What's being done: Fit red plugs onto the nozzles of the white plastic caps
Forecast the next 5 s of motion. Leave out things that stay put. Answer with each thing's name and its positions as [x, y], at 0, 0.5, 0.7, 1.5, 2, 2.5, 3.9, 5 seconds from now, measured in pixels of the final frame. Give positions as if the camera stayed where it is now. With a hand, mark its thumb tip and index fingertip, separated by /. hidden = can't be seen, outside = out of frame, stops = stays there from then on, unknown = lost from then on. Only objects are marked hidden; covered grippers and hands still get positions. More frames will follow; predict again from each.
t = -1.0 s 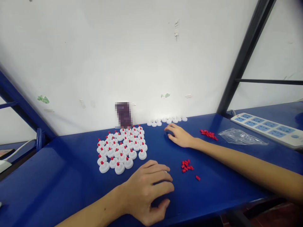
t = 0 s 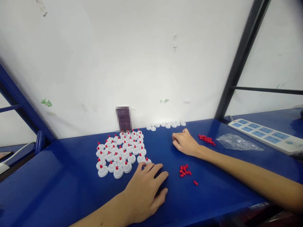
white nozzle cap with red plug: [147, 162] [137, 161] [137, 161] [139, 159] stops
white plastic nozzle cap: hidden hidden hidden [164, 171] [167, 177] [168, 185] [165, 169] [164, 168]
small red plug: hidden hidden hidden hidden hidden [180, 172] [170, 166] [169, 167]
left hand: [166, 190]/[171, 177] [163, 182]/[161, 163] [162, 180]/[160, 159] [161, 181]/[165, 175] [162, 186]/[164, 182] [162, 198]/[164, 193] [163, 178]/[160, 179] [164, 176]/[158, 178]
right hand: [175, 139]/[175, 142] [173, 143]/[174, 145] [173, 145]/[173, 147] [173, 164]/[169, 160] [187, 177]/[184, 173] [185, 175]/[182, 173] [171, 168]/[171, 167] [171, 169]/[173, 169]

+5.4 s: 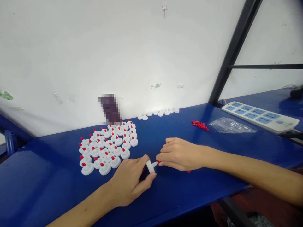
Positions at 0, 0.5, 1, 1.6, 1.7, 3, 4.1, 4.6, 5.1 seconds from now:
white plastic nozzle cap: [151, 166] [151, 164] [151, 163] [152, 163] [152, 164] [156, 161] [156, 152] stops
small red plug: [159, 163] [161, 161] [160, 164] [160, 165] [160, 165] [159, 175] [159, 162] [161, 155] [159, 159]
left hand: [153, 173]/[147, 175] [154, 171]/[151, 168] [152, 169]/[154, 163] [152, 170]/[155, 162] [152, 170]/[155, 162] [158, 178]/[155, 159] [147, 170]/[152, 152] [152, 180]/[160, 180] [149, 174]/[160, 168]
right hand: [159, 164]/[165, 164] [160, 167]/[167, 164] [162, 169]/[164, 166] [163, 169]/[159, 159] [162, 169]/[158, 159] [160, 178]/[156, 163] [158, 168]/[158, 154] [161, 154]/[155, 150] [161, 156]/[155, 153]

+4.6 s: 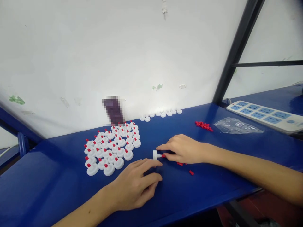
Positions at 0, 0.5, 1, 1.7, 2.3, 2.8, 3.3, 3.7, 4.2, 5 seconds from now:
white plastic nozzle cap: [156, 154] [156, 154] [151, 152] [148, 148] [146, 153] stops
small red plug: [164, 156] [161, 160] [159, 155] [153, 146] hidden hidden [146, 148] stops
white plastic nozzle cap: [163, 115] [163, 115] [163, 115] [163, 115] [160, 117] [159, 122] [161, 120] [161, 120] [161, 122] [164, 123]
left hand: [155, 181]/[163, 182] [152, 175]/[162, 169] [152, 172]/[159, 154] [149, 168]/[154, 151] [149, 176]/[155, 161] [153, 180]/[158, 168] [154, 184]/[161, 176] [154, 184]/[162, 176] [155, 182]/[162, 175] [157, 182]/[160, 174]
right hand: [163, 155]/[158, 152] [163, 157]/[157, 154] [164, 156]/[157, 154] [169, 125]/[164, 119] [162, 122]/[159, 120] [163, 124]/[161, 119] [164, 122]/[161, 116] [163, 123]/[159, 119] [165, 122]/[160, 121] [168, 122]/[163, 122]

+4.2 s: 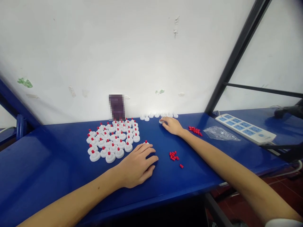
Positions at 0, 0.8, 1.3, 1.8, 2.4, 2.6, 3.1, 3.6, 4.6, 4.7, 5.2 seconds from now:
white plastic nozzle cap: [161, 121] [164, 122] [164, 121] [164, 121] [152, 135] [152, 135] [145, 149] [145, 151] [144, 153] [145, 155] [149, 156]
left hand: [154, 165]/[160, 161] [155, 166]/[158, 161] [157, 167]/[159, 162] [157, 167]/[161, 163] [152, 160]/[156, 157] [151, 157]/[154, 154] [146, 149]/[150, 137] [149, 157]/[156, 149] [147, 153]/[152, 146] stops
right hand: [164, 122]/[160, 121] [167, 122]/[162, 122] [167, 122]/[162, 122] [167, 122]/[162, 122] [154, 135]/[149, 136] [155, 135]/[150, 136] [148, 144]/[143, 148] [169, 141]/[170, 141] [170, 153]/[169, 153] [169, 152]/[168, 152] [166, 148]/[165, 149]

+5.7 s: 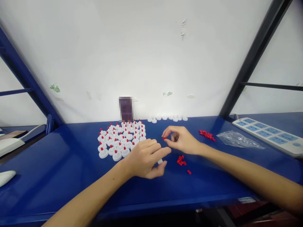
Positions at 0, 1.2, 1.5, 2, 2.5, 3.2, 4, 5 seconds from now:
white plastic nozzle cap: [160, 161] [160, 146] [159, 146] [162, 152] [162, 154] [161, 153] [157, 151] [159, 157]
small red plug: [164, 137] [170, 142] [172, 141] [171, 144] [171, 147] [167, 147] [167, 152] [166, 154]
left hand: [164, 161]/[170, 155] [163, 148]/[169, 137] [162, 149]/[168, 137] [166, 155]/[172, 144] [166, 157]/[173, 144] [165, 155]/[172, 142] [164, 154]/[165, 146] [167, 154]/[161, 157]
right hand: [166, 141]/[167, 140] [170, 141]/[169, 142] [172, 140]/[171, 141] [170, 144]/[172, 145] [172, 147]/[172, 149] [168, 149]/[168, 146] [170, 155]/[167, 154] [170, 153]/[172, 158]

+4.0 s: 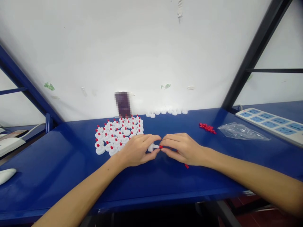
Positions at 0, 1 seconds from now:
white plastic nozzle cap: [151, 147] [153, 153]
left hand: [158, 149]/[160, 142] [161, 149]/[155, 153]
right hand: [164, 150]/[161, 149] [164, 148]/[166, 154]

